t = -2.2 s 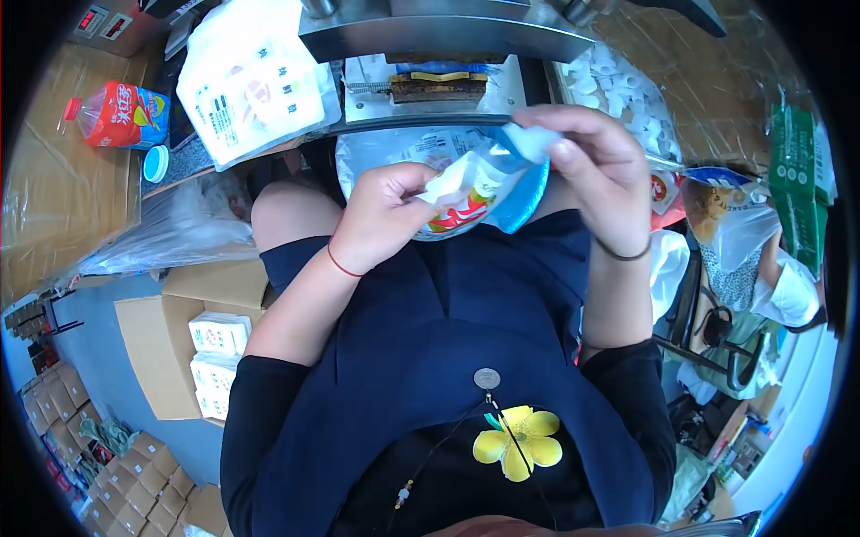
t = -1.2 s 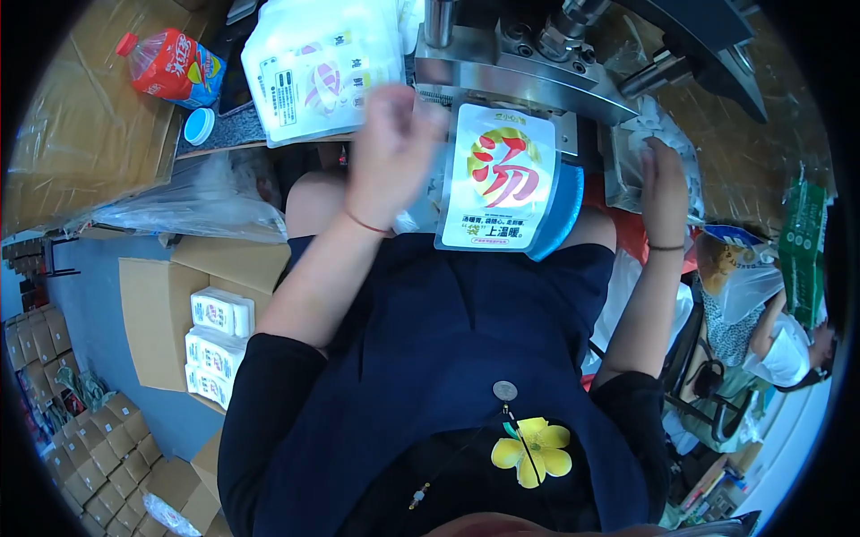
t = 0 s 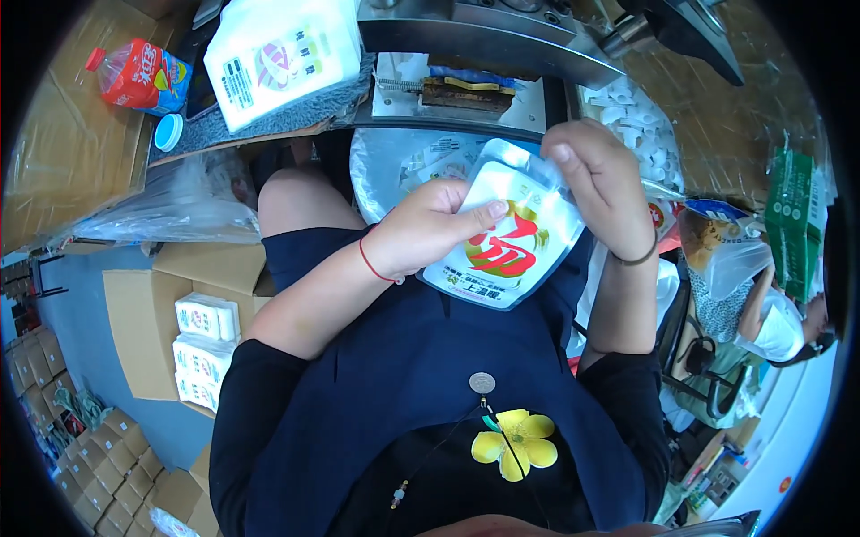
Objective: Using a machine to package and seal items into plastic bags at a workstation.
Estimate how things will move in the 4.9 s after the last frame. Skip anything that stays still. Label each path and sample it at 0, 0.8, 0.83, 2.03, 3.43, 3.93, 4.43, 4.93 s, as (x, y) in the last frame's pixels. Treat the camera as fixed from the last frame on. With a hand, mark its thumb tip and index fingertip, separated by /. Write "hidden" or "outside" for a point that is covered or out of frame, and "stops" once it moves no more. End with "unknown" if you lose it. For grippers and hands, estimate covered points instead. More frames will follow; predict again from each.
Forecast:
printed soup pouch: (505, 228) (468, 162) (468, 162) hidden hidden hidden hidden hidden
printed soup pouch: (279, 67) (295, 83) (312, 99) (462, 164) hidden hidden hidden hidden
printed soup pouch: hidden hidden hidden (278, 67) (501, 219) (461, 159) (461, 159) hidden
printed soup pouch: hidden hidden hidden hidden (272, 67) (272, 67) (384, 124) (489, 219)
white plastic spout: hidden hidden hidden hidden hidden (607, 121) (535, 156) (552, 144)
left hand: (506, 207)/(513, 218) (319, 95)/(299, 61) (328, 114)/(320, 81) (461, 151)/(458, 128) (492, 228)/(503, 216) (421, 114)/(402, 88) (358, 142)/(363, 133) (484, 203)/(486, 204)
right hand: (553, 145)/(549, 142) (620, 137)/(624, 123) (626, 137)/(629, 125) (605, 129)/(607, 103) (591, 126)/(590, 105) (604, 127)/(612, 111) (544, 143)/(544, 134) (560, 129)/(556, 122)

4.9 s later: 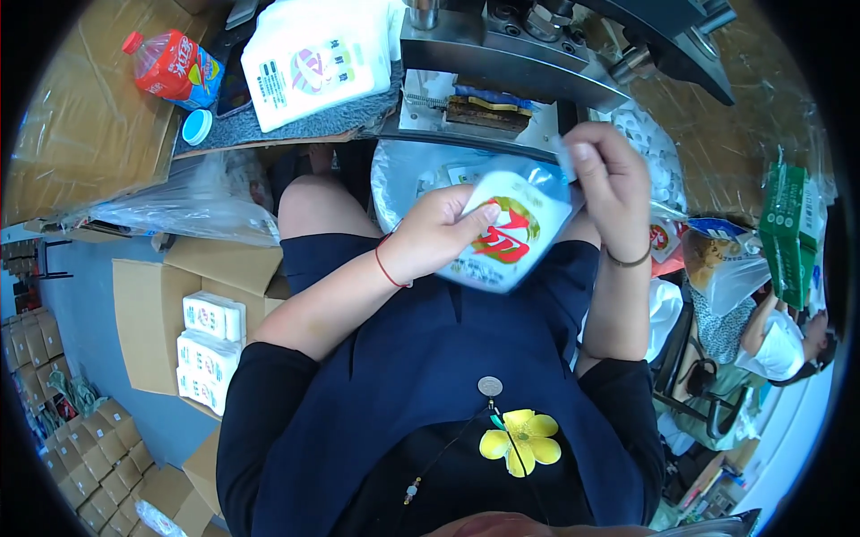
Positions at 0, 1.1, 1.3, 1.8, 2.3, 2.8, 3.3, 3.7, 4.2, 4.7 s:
printed soup pouch: (504, 228) (480, 176) (480, 176) hidden hidden hidden hidden hidden hidden hidden
printed soup pouch: (316, 72) (317, 78) (356, 130) (500, 215) (485, 176) (481, 177) hidden hidden hidden hidden
printed soup pouch: hidden hidden (326, 78) (326, 78) (326, 78) (359, 119) (503, 220) (493, 185) (483, 175) hidden
printed soup pouch: hidden hidden hidden hidden hidden (318, 69) (318, 69) (318, 69) (339, 97) (495, 196)
white plastic spout: hidden (624, 147) (598, 161) (543, 161) hidden hidden hidden hidden hidden hidden
white plastic spout: hidden hidden hidden hidden hidden hidden (541, 161) (508, 109) hidden hidden
white plastic spout: hidden hidden hidden hidden hidden hidden hidden hidden (639, 172) (526, 142)
left hand: (500, 214)/(501, 216) (368, 105)/(342, 62) (354, 140)/(360, 119) (488, 221)/(491, 223) (484, 175)/(494, 164) (351, 139)/(359, 125) (500, 211)/(502, 218) (489, 191)/(502, 172) (363, 126)/(360, 95) (475, 202)/(472, 198)
right hand: (571, 147)/(568, 141) (622, 153)/(628, 140) (601, 159)/(600, 152) (556, 150)/(547, 143) (615, 153)/(619, 135) (631, 150)/(636, 141) (544, 141)/(545, 142) (624, 168)/(630, 158) (634, 169)/(641, 162) (549, 143)/(544, 132)

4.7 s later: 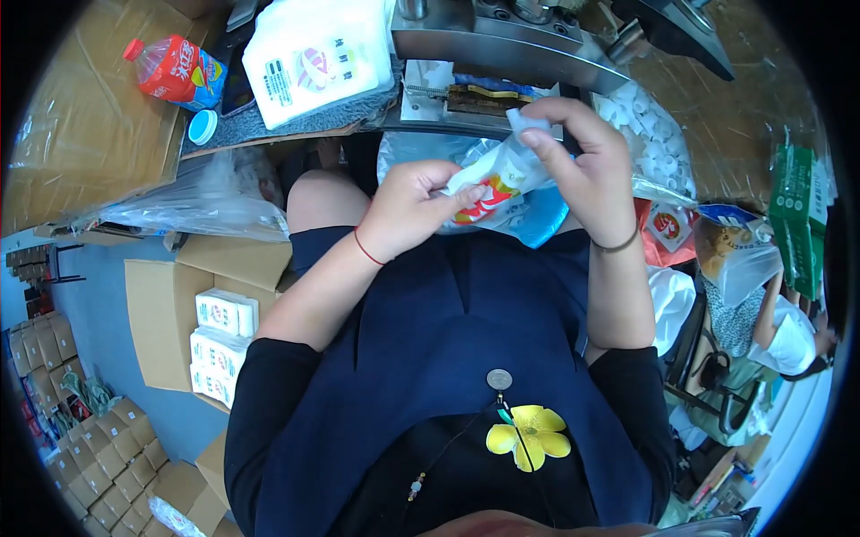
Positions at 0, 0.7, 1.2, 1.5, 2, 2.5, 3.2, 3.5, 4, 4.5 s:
printed soup pouch: (494, 183) (485, 166) (486, 164) hidden hidden hidden hidden hidden hidden hidden
printed soup pouch: (320, 70) (320, 70) (405, 124) (490, 178) (532, 229) (489, 165) (507, 183) hidden hidden hidden
printed soup pouch: hidden hidden (315, 68) (315, 68) (315, 68) (315, 68) (452, 159) (517, 224) (490, 166) (487, 164)
printed soup pouch: hidden hidden hidden hidden hidden hidden (312, 69) (312, 69) (312, 69) (357, 112)
white plastic spout: hidden hidden (561, 149) (527, 124) (563, 174) (538, 143) (500, 101) hidden hidden hidden
white plastic spout: hidden hidden hidden hidden hidden hidden (553, 132) (545, 168) hidden hidden
left hand: (477, 191)/(475, 187) (459, 137)/(452, 116) (364, 144)/(371, 129) (466, 191)/(465, 188) (520, 229)/(532, 230) (488, 161)/(494, 139) (442, 176)/(440, 170) (507, 206)/(514, 209) (479, 145)/(481, 130) (351, 137)/(360, 114)
right hand: (548, 128)/(542, 117) (613, 133)/(606, 112) (570, 149)/(566, 133) (546, 123)/(543, 114) (564, 163)/(562, 163) (615, 138)/(617, 120) (544, 144)/(549, 127) (549, 148)/(547, 147) (615, 140)/(616, 128) (602, 145)/(598, 136)

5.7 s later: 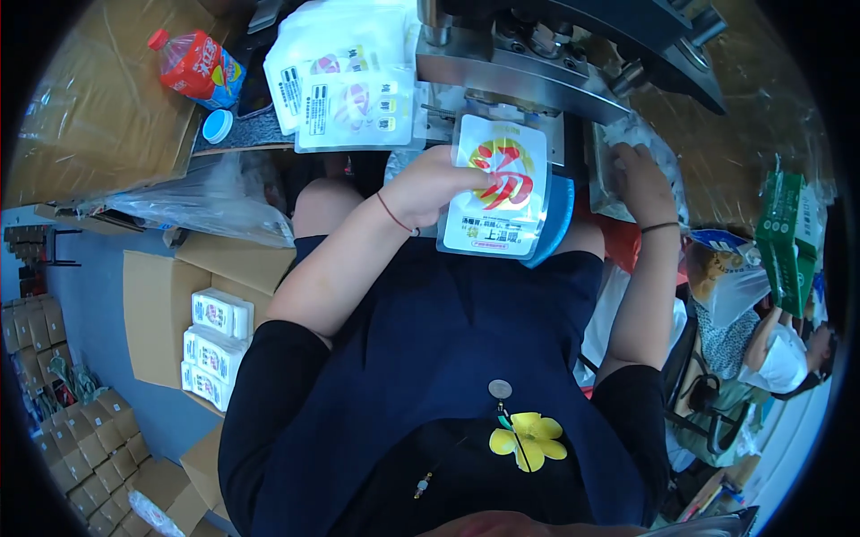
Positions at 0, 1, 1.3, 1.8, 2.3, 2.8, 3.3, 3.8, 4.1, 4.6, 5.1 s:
printed soup pouch: (357, 107) (511, 226) (511, 221) (499, 188) (499, 188) hidden hidden hidden hidden hidden hidden
printed soup pouch: hidden (330, 80) (330, 80) (328, 83) (447, 176) (528, 248) (489, 188) (491, 187) hidden hidden hidden
printed soup pouch: hidden hidden hidden hidden (333, 82) (333, 82) (333, 82) (408, 143) (499, 204) (499, 199) (493, 182)
printed soup pouch: hidden hidden hidden hidden hidden hidden hidden (341, 89) (341, 89) (341, 89) (359, 105)
white plastic spout: hidden (549, 170) (530, 154) (516, 137) (502, 121) hidden hidden hidden hidden hidden hidden
white plastic spout: hidden hidden hidden (630, 200) (562, 175) (562, 197) hidden hidden hidden hidden hidden
white plastic spout: hidden hidden hidden hidden hidden hidden (585, 178) (548, 193) (533, 149) (513, 125) hidden
left hand: (498, 186)/(509, 173) (504, 222)/(509, 226) (509, 233)/(519, 215) (390, 109)/(360, 69) (436, 189)/(432, 181) (521, 245)/(528, 246) (473, 160)/(475, 144) (382, 159)/(386, 148) (483, 210)/(474, 204) (497, 203)/(508, 188) (378, 134)/(375, 97)
right hand: (620, 167)/(618, 151) (558, 172)/(555, 163) (614, 169)/(616, 155) (624, 198)/(618, 189) (568, 177)/(566, 163) (565, 181)/(561, 173) (591, 172)/(587, 170) (549, 192)/(550, 186) (536, 154)/(539, 151) (613, 151)/(612, 129) (625, 157)/(633, 141)

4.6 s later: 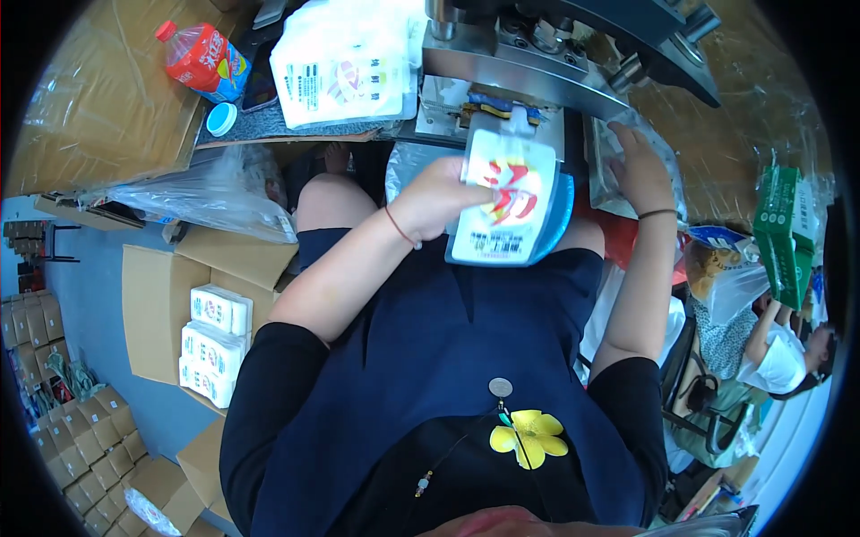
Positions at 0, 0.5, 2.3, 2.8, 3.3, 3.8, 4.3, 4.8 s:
printed soup pouch: (349, 83) (366, 98) (537, 247) (533, 238) (523, 229) (492, 181) (492, 181) hidden
printed soup pouch: hidden hidden (341, 74) (341, 74) (341, 74) (341, 74) (412, 140) (507, 205)
white plastic spout: hidden (631, 155) (570, 206) (569, 196) (548, 178) hidden hidden hidden
white plastic spout: hidden hidden hidden hidden hidden (614, 186) (533, 189) (582, 151)
left hand: (500, 198)/(511, 183) (384, 128)/(381, 91) (518, 254)/(528, 253) (515, 249)/(526, 250) (506, 247)/(518, 238) (462, 147)/(447, 121) (392, 152)/(396, 142) (484, 200)/(483, 207)
right hand: (614, 149)/(613, 127) (626, 155)/(635, 140) (579, 205)/(564, 198) (587, 200)/(567, 180) (614, 171)/(606, 167) (610, 177)/(609, 174) (543, 181)/(543, 174) (575, 150)/(575, 140)

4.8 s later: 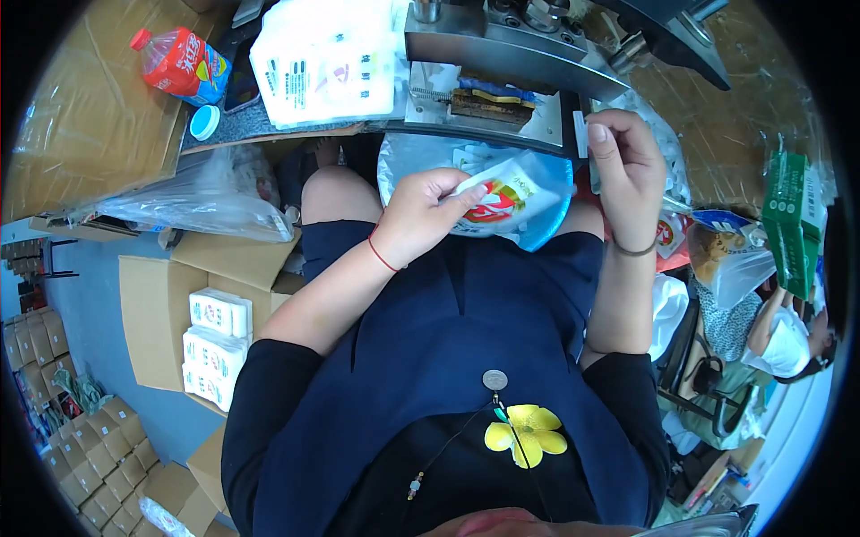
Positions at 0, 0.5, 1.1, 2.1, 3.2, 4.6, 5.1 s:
printed soup pouch: (505, 193) (523, 230) (529, 229) (487, 171) hidden hidden hidden
printed soup pouch: (336, 81) (336, 81) (336, 81) (373, 116) (511, 213) hidden hidden
printed soup pouch: hidden hidden hidden (331, 77) (331, 77) (526, 229) (488, 168)
white plastic spout: (582, 134) (566, 171) (561, 190) hidden hidden hidden hidden
white plastic spout: hidden hidden hidden (623, 151) (543, 157) hidden hidden
left hand: (481, 189)/(481, 196) (513, 213)/(520, 222) (518, 225)/(527, 230) (361, 128)/(371, 116) (507, 220)/(520, 210) (515, 221)/(524, 223) (463, 140)/(456, 121)
right hand: (575, 134)/(575, 123) (564, 168)/(570, 161) (565, 179)/(564, 174) (608, 152)/(618, 141) (620, 145)/(617, 129) (577, 158)/(563, 150) (615, 147)/(612, 131)

